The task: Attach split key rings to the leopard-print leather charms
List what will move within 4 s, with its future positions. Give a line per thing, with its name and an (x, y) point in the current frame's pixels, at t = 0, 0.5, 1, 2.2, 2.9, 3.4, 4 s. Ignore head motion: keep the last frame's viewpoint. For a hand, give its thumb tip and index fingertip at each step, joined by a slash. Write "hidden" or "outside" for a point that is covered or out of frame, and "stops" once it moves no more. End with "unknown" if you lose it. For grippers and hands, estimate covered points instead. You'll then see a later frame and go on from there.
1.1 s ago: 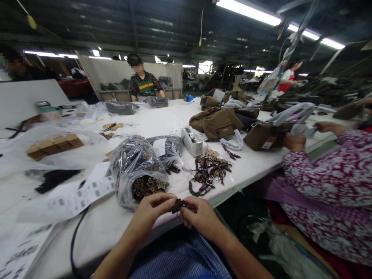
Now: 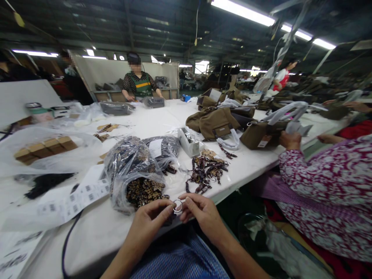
silver split key ring: (178, 206) (182, 203) (181, 213) (195, 194) (193, 197) (193, 187) (186, 179)
leopard-print leather flower charm: (173, 216) (176, 209) (178, 227) (205, 199) (201, 204) (202, 194) (190, 187)
dark braided leather strap: hidden hidden hidden (174, 169) (176, 188) (175, 186) (182, 193)
left hand: (175, 208)/(177, 210) (175, 208)/(178, 211) (177, 217)/(179, 218) (171, 171)/(177, 172) (168, 170)/(167, 172) (170, 169)/(173, 167) (182, 181)/(186, 180)
right hand: (185, 200)/(178, 200) (186, 198)/(184, 203) (182, 207)/(183, 213) (197, 188)/(189, 185) (194, 191)/(188, 187) (196, 182)/(192, 182) (187, 172)/(185, 180)

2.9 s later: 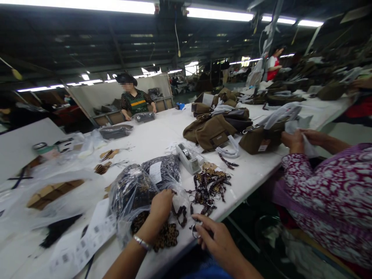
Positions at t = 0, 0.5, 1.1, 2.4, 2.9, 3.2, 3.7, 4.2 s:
silver split key ring: (196, 231) (195, 219) (186, 216) (207, 175) hidden hidden hidden hidden
leopard-print leather flower charm: (205, 237) (205, 227) (191, 224) (209, 184) hidden hidden hidden hidden
dark braided leather strap: (181, 215) (179, 215) (183, 234) (200, 208) hidden hidden hidden hidden
left hand: (170, 197)/(170, 198) (171, 197)/(174, 193) (182, 220)/(185, 218) (169, 195)/(177, 192) (174, 201)/(180, 198) (174, 215)/(181, 213) (174, 228)/(179, 224) (174, 235)/(174, 232)
right hand: (196, 225)/(191, 217) (197, 215)/(194, 212) (186, 209)/(186, 214) (211, 176)/(207, 170) (188, 217)/(183, 215) (173, 241)/(174, 225) (194, 198)/(192, 198) (190, 197)/(191, 194)

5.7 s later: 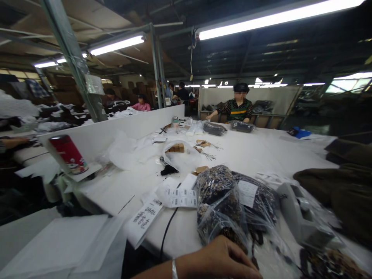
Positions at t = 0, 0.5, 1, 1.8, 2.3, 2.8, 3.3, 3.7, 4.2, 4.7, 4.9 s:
leopard-print leather flower charm: hidden outside (244, 254) outside outside outside outside (265, 277) (262, 278) outside hidden
left hand: outside/(260, 276) outside (261, 262)/(270, 268) (280, 278)/(275, 273) (273, 276)/(271, 274) outside (274, 277)/(268, 272) outside/(273, 278) outside (271, 265)/(264, 255) (259, 256)/(253, 249)

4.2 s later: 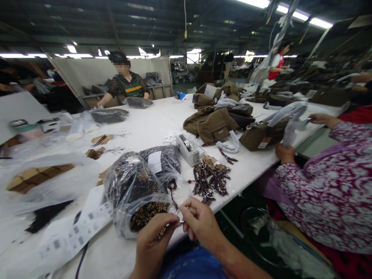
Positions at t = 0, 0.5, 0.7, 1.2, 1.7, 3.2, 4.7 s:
silver split key ring: (180, 216) (176, 224) (189, 207) (193, 222) (200, 246) (172, 222) (183, 258)
leopard-print leather flower charm: (164, 231) (175, 256) hidden hidden hidden (179, 275) (176, 270)
left hand: (175, 224)/(178, 224) (172, 210)/(170, 206) (167, 211)/(165, 208) (159, 229)/(164, 232) (183, 264)/(191, 251) (181, 268)/(184, 266) (173, 249)/(173, 243)
right hand: (181, 206)/(182, 213) (178, 215)/(174, 214) (190, 200)/(189, 206) (194, 217)/(192, 219) (202, 240)/(199, 241) (173, 218)/(168, 203) (183, 253)/(180, 258)

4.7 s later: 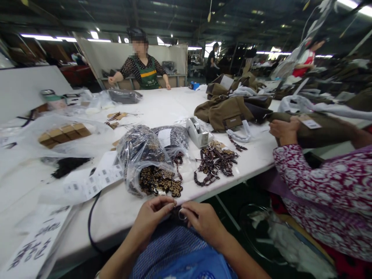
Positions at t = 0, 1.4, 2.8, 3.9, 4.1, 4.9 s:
silver split key ring: (183, 215) (184, 207) (199, 188) (197, 199) (197, 199) (205, 186)
leopard-print leather flower charm: (176, 215) (179, 218) (185, 189) (190, 224) (192, 222) (202, 199)
dark braided leather strap: (178, 163) (178, 163) (194, 163) (183, 237) (189, 228) (203, 178)
left hand: (174, 204)/(174, 202) (180, 211)/(177, 209) (186, 174)/(190, 171) (191, 204)/(193, 205) (193, 206)/(194, 206) (205, 187)/(200, 170)
right hand: (183, 210)/(179, 215) (186, 204)/(185, 209) (202, 184)/(193, 179) (202, 194)/(195, 194) (201, 194)/(195, 195) (209, 186)/(205, 186)

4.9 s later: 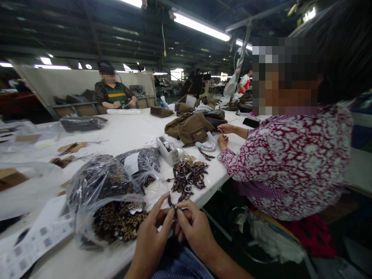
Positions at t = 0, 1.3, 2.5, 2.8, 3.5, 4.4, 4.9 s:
bunch of finished leopard charms: (188, 175) (186, 168) (173, 150) (178, 144) (210, 121) (222, 126) (228, 132)
left hand: (173, 212)/(169, 194) (179, 181)/(187, 168) (175, 142)/(170, 137) (184, 133)/(179, 129) (218, 109)/(215, 105) (217, 126)/(215, 123) (183, 159)/(185, 161)
right hand: (177, 210)/(175, 211) (189, 185)/(188, 164) (176, 150)/(171, 136) (184, 141)/(176, 127) (217, 114)/(210, 103) (218, 142)/(211, 140) (197, 148)/(197, 147)

